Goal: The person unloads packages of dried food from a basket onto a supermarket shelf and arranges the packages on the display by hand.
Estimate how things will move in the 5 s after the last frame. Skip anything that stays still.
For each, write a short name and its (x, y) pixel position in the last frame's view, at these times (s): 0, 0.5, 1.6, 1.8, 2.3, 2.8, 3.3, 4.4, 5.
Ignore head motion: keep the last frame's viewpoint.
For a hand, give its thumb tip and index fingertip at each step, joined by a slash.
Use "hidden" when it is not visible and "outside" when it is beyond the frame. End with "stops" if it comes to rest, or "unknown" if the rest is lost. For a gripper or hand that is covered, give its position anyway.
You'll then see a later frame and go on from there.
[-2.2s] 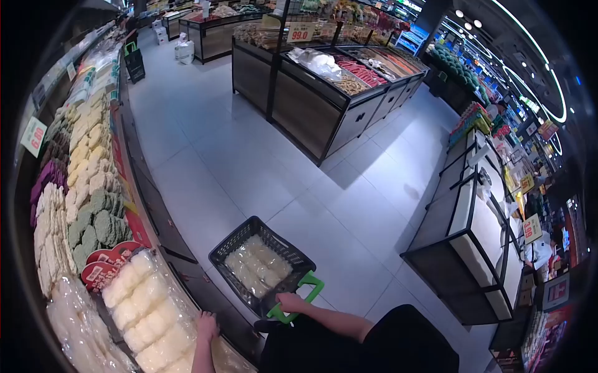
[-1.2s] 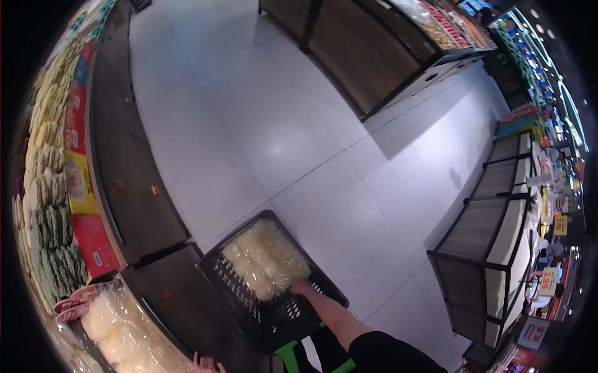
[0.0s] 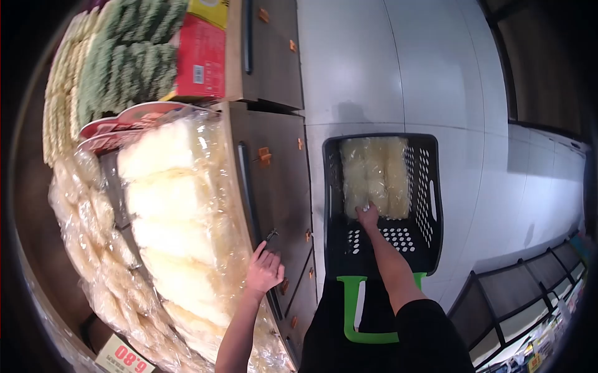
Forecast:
black shopping basket with green handle: (383, 205) (383, 205) (383, 205) (383, 205) (383, 205) (383, 205) (383, 205) (380, 228) (376, 233)
clear pack of white vermicelli bundles: (355, 177) (372, 223) (173, 254) (161, 218) (176, 212) (180, 216) (163, 234) (174, 230) (174, 230)
left hand: (280, 263)/(279, 255) (279, 265)/(274, 261) (122, 271)/(129, 251) (113, 250)/(122, 236) (129, 245)/(125, 244) (129, 244)/(117, 236) (158, 259)/(133, 238) (210, 265)/(170, 243) (145, 234)/(132, 221)
right hand: (355, 208)/(365, 204) (390, 255)/(393, 250) (192, 325)/(196, 328) (170, 246)/(174, 237) (191, 242)/(199, 211) (200, 242)/(205, 214) (370, 292)/(371, 284) (379, 322)/(379, 319) (380, 319)/(380, 316)

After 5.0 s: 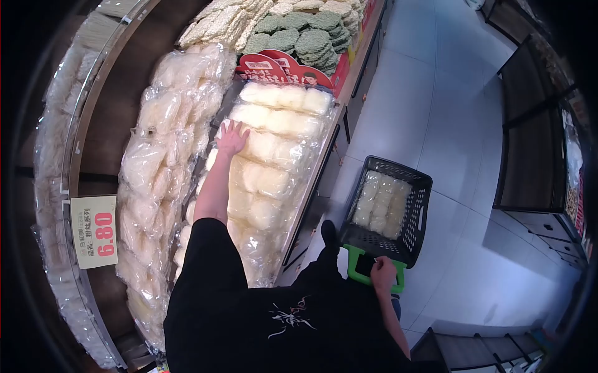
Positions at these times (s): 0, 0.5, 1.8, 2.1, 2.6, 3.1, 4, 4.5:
clear pack of white vermicelli bundles: hidden (404, 208) (395, 208) (397, 209) (392, 205) (398, 229) (361, 161) (273, 121)
left hand: (251, 133)/(240, 123) (324, 190)/(331, 178) (323, 201)/(326, 196) (325, 204)/(323, 200) (324, 207)/(322, 204) (323, 208)/(321, 206) (330, 125)/(335, 122) (235, 113)/(216, 116)
right hand: (379, 263)/(380, 260) (376, 263)/(377, 260) (388, 235)/(392, 237) (387, 229)/(389, 236) (392, 216)/(388, 219) (409, 235)/(404, 234) (389, 224)/(392, 208) (306, 121)/(321, 116)

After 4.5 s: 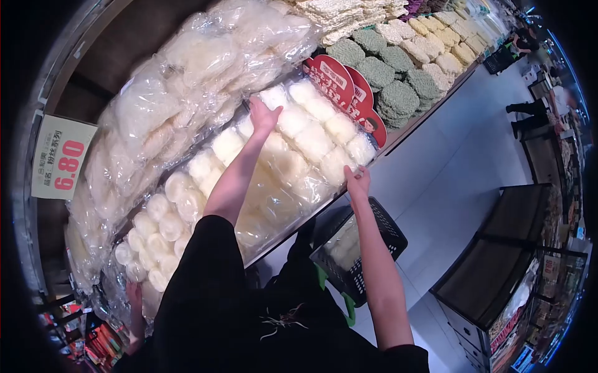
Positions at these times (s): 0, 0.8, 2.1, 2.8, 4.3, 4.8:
black shopping basket with green handle: (358, 252) (364, 247) (407, 211) stops
clear pack of white vermicelli bundles: hidden (383, 229) (383, 229) (404, 197) (392, 155) (332, 115)
left hand: (279, 108)/(256, 97) (369, 229)/(375, 222) (408, 263)/(404, 265) (407, 262)/(405, 263) (367, 124)/(362, 124) (319, 102)/(291, 99)
right hand: (344, 167)/(357, 167) (357, 313)/(354, 311) (398, 230)/(399, 228) (380, 217)/(382, 222) (417, 193)/(415, 187) (367, 142)/(368, 144)

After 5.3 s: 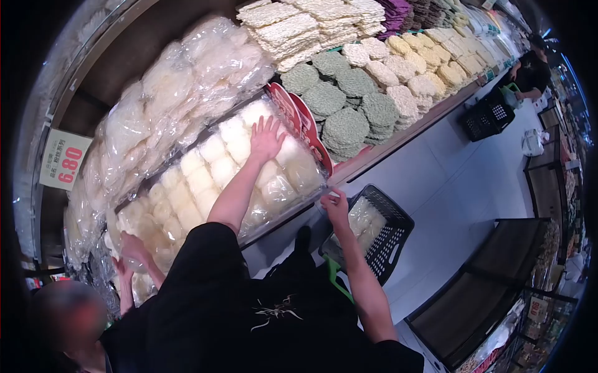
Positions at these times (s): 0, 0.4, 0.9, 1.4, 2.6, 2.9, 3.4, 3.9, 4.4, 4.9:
clear pack of white vermicelli bundles: hidden (372, 236) (372, 236) (373, 233) (380, 264) (388, 263) (318, 215) (276, 144) stops
left hand: (285, 134)/(278, 119) (339, 228)/(342, 219) (358, 282)/(359, 277) (349, 284)/(352, 278) (358, 272)/(351, 272) (369, 242)/(372, 254) (301, 185)/(305, 183) (260, 115)/(252, 115) (257, 133)/(240, 120) (354, 290)/(351, 287)
right hand: (323, 196)/(330, 190) (365, 286)/(366, 282) (365, 271)/(365, 268) (359, 253)/(363, 255) (382, 269)/(379, 272) (390, 285)/(392, 274) (349, 262)/(352, 250) (303, 172)/(312, 168) (336, 213)/(342, 203) (371, 282)/(370, 280)

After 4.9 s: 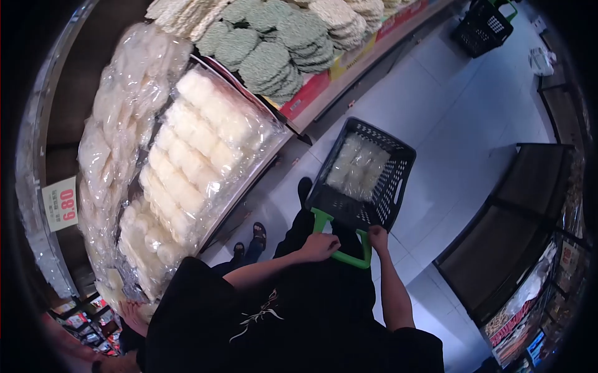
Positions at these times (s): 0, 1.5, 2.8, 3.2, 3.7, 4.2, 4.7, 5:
black shopping basket with green handle: (361, 177) (359, 164) (272, 204) (272, 204) (341, 178) (347, 189) (333, 224) (328, 230)
clear pack of white vermicelli bundles: (344, 163) (345, 158) (209, 135) (214, 131) (202, 131) (213, 124) stops
left hand: (338, 246)/(336, 243) (335, 234)/(341, 227) (153, 119)/(166, 118) (166, 113)/(161, 122) (209, 159)/(191, 137) (210, 170)/(192, 151) (293, 264)/(294, 262) (288, 277)/(283, 280)
right hand: (370, 231)/(370, 228) (337, 177)/(342, 179) (208, 178)/(219, 158) (206, 163)/(221, 140) (323, 236)/(331, 244) (312, 244)/(316, 245) (285, 269)/(289, 270) (315, 256)/(313, 255)

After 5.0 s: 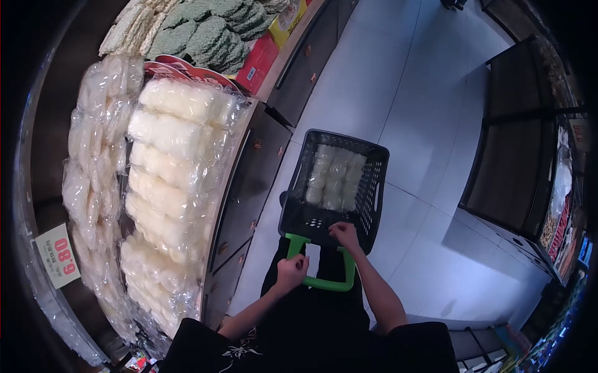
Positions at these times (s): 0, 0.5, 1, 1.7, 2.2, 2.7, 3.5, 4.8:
black shopping basket with green handle: (335, 193) (332, 180) (328, 178) (328, 193) (320, 204) stops
clear pack of white vermicelli bundles: (335, 179) (334, 179) (334, 180) (330, 212) (225, 264) (159, 204) (141, 178) (131, 194)
left hand: (308, 259)/(303, 264) (309, 267)/(305, 269) (313, 265)/(306, 267) (306, 250)/(307, 253) (200, 207)/(233, 205) (128, 191)/(140, 183) (133, 167)/(116, 179) (131, 254)/(122, 264)
right hand: (332, 227)/(329, 228) (333, 208)/(341, 206) (326, 204)/(338, 208) (330, 226)/(339, 225) (265, 339)/(274, 324) (204, 238)/(209, 221) (196, 189)/(208, 176) (167, 288)/(171, 272)

